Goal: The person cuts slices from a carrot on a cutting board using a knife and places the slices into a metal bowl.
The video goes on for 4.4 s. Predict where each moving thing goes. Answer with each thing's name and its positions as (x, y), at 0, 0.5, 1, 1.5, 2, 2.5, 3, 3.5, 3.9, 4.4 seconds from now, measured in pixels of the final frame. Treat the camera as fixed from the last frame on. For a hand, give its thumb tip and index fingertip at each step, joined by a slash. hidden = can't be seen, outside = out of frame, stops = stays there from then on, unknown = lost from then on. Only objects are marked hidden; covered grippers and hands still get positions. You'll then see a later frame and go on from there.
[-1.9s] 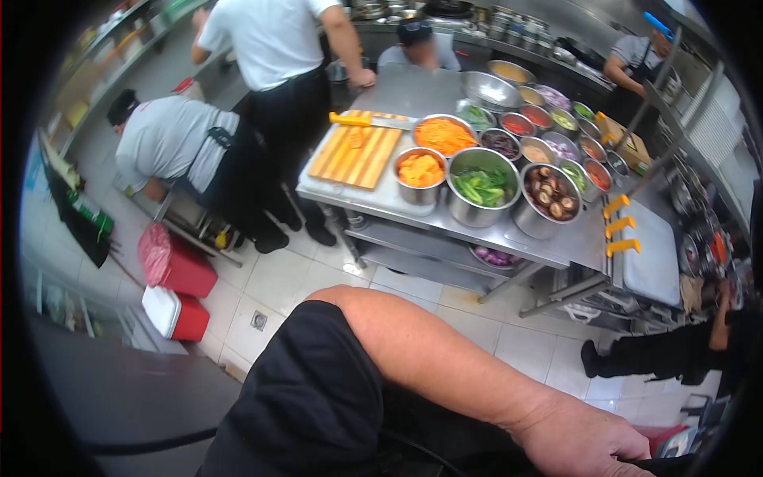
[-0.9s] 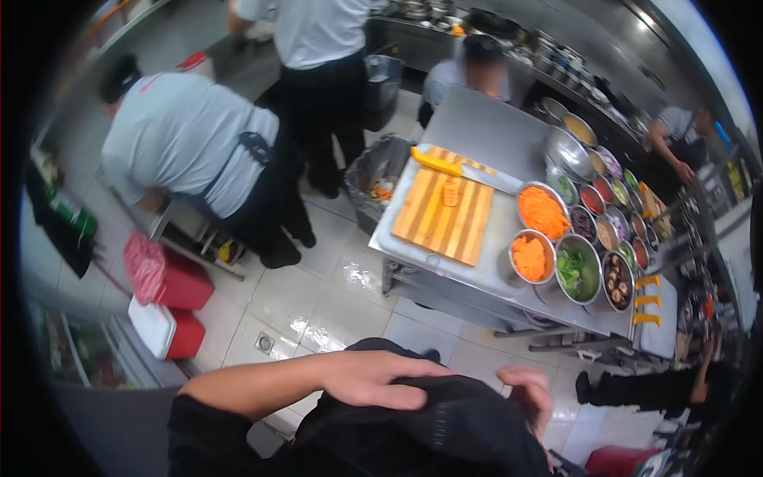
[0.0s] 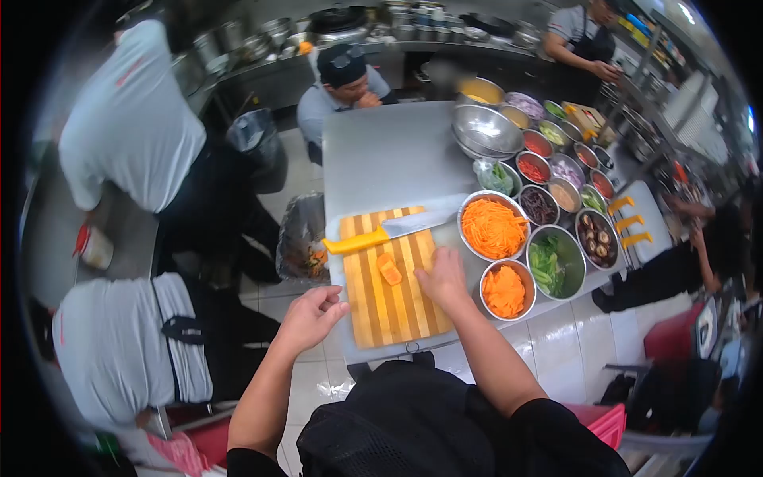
chef's knife with yellow handle: (393, 229) (393, 229) (395, 228) (395, 228) (394, 227) (393, 227) (384, 231) (379, 243) stops
left hand: (346, 308)/(338, 290) (342, 261)/(340, 246) (357, 253)/(360, 231) (357, 254)/(363, 232) (358, 255)/(363, 231) (359, 255)/(363, 232) (350, 265)/(351, 247) (347, 281)/(347, 265) (348, 275)/(352, 259) (347, 276)/(352, 254)
right hand: (420, 268)/(436, 257) (440, 262)/(441, 254) (456, 279)/(469, 260) (532, 298)/(535, 286) (523, 292)/(524, 291) (526, 285)/(526, 276) (520, 294)/(520, 282) (518, 298)/(517, 289) (520, 294)/(517, 283) (536, 277)/(531, 270)

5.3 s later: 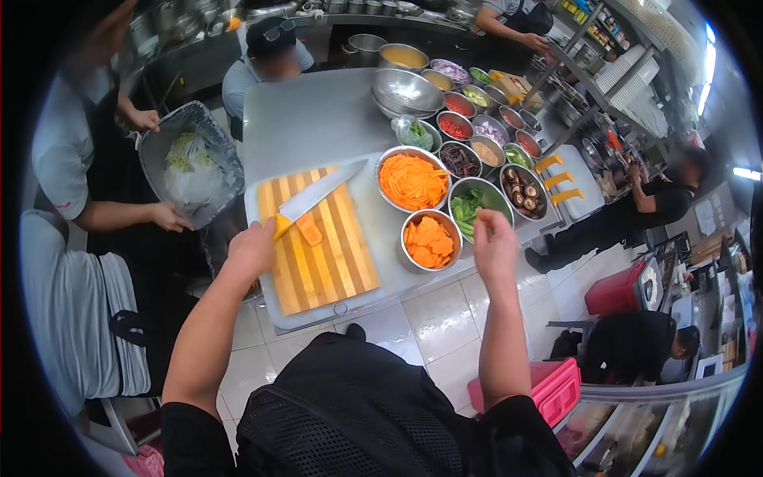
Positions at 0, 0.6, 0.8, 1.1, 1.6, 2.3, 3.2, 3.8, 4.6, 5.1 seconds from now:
chef's knife with yellow handle: (296, 207) (282, 245) (284, 252) (290, 269) (288, 268) (273, 284) (265, 289) (267, 292) (287, 308) (288, 310)
carved carrot chunk: (309, 229) (309, 229) (309, 229) (308, 220) (312, 194) (303, 229) (307, 240) (317, 241) (325, 244) (325, 244)
left hand: (267, 250)/(268, 223) (282, 306)/(263, 262) (292, 307)/(268, 270) (301, 305)/(286, 286) (304, 290)/(293, 290) (273, 308)/(274, 307) (264, 312)/(256, 314) (264, 314)/(260, 317) (277, 340)/(272, 340) (281, 347)/(273, 345)
right hand: (475, 223)/(477, 216) (397, 206)/(404, 195) (323, 237)/(334, 212) (312, 234)/(306, 210) (310, 200)/(310, 188) (311, 226)/(308, 220) (311, 252)/(314, 230) (317, 253)/(320, 233) (330, 254)/(330, 239) (331, 252)/(332, 241)

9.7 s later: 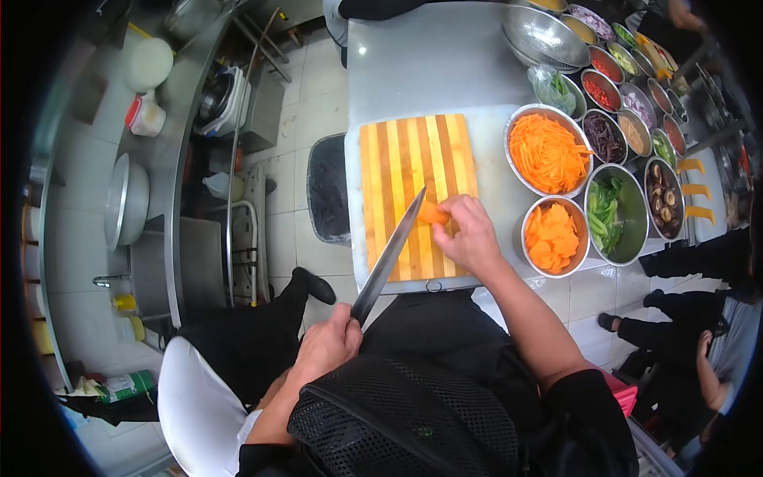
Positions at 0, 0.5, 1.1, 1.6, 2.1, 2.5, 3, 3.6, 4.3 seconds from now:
chef's knife with yellow handle: (374, 284) (374, 292) (372, 292) (371, 290) (373, 288) (377, 284) (385, 282) (394, 277) (394, 277)
left hand: (353, 323)/(345, 321) (357, 333)/(348, 330) (356, 331)/(348, 330) (354, 331)/(346, 330) (357, 327)/(347, 329) (361, 322)/(349, 325) (374, 314)/(361, 319) (387, 310)/(374, 310) (386, 310)/(373, 311)

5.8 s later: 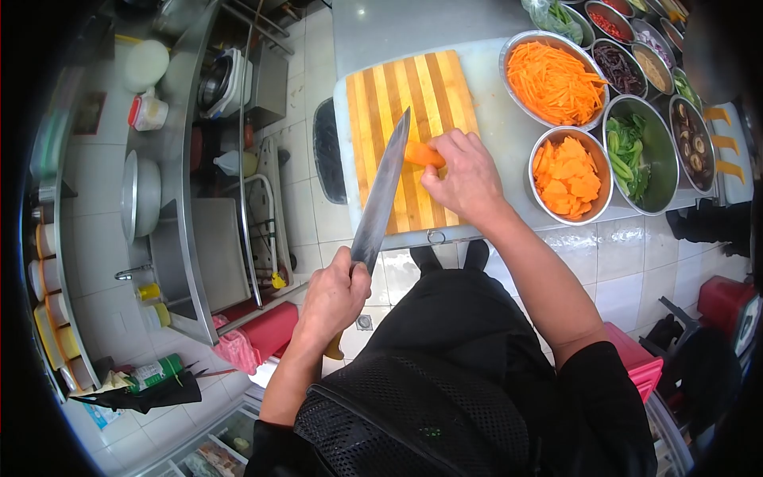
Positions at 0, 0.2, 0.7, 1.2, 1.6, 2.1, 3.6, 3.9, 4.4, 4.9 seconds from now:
chef's knife with yellow handle: (371, 229) (372, 229) (377, 223) (380, 221) (386, 216) (393, 209) (349, 205) (344, 219) (352, 230) (333, 241)
carved carrot chunk: (423, 154) (424, 155) (425, 156) (426, 158) (427, 159) (425, 157) (319, 172) (319, 172) (319, 172) (330, 146)
left hand: (358, 266)/(352, 274) (360, 265)/(353, 273) (364, 259)/(355, 268) (368, 255)/(360, 264) (375, 246)/(365, 257) (387, 237)/(377, 244) (342, 234)/(345, 242) (338, 248)/(339, 254) (341, 273)/(341, 275) (329, 279)/(329, 282)
right hand: (435, 167)/(434, 148) (435, 167)/(434, 149) (435, 167)/(435, 150) (436, 167)/(435, 150) (436, 166)/(435, 151) (436, 166)/(436, 152) (387, 121)/(395, 110) (396, 115)/(405, 107) (439, 147)/(439, 124) (408, 142)/(388, 110)

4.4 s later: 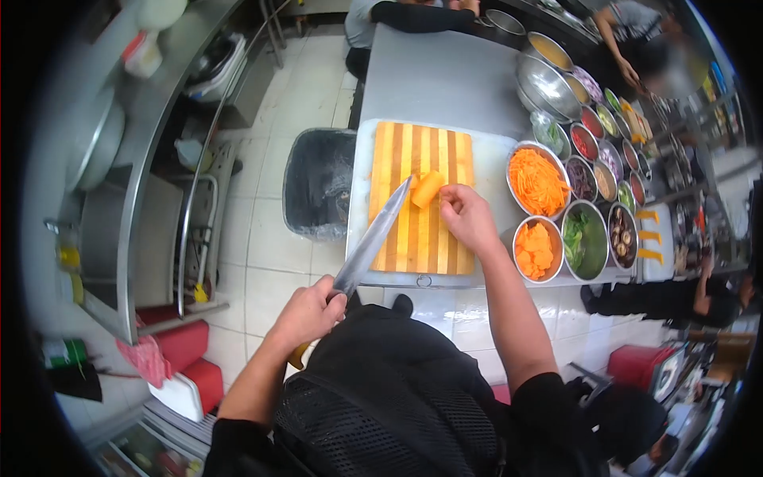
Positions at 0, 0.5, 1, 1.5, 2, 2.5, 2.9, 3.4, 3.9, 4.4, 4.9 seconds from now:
chef's knife with yellow handle: (358, 260) (334, 266) (349, 281) (362, 276) (382, 271) (385, 271) (386, 271) (388, 270) (393, 268) (386, 267) (387, 271)
carved carrot chunk: (427, 188) (431, 187) (439, 200) (442, 220) (474, 226) (485, 228) stops
left hand: (341, 297)/(334, 300) (325, 302)/(319, 305) (333, 315)/(326, 317) (347, 305)/(341, 310) (364, 298)/(355, 300) (370, 300)/(360, 304) (373, 299)/(361, 305) stops
right hand: (443, 209)/(446, 191) (427, 198)/(418, 167) (440, 208)/(437, 192) (437, 230)/(443, 215) (445, 236)/(449, 222) stops

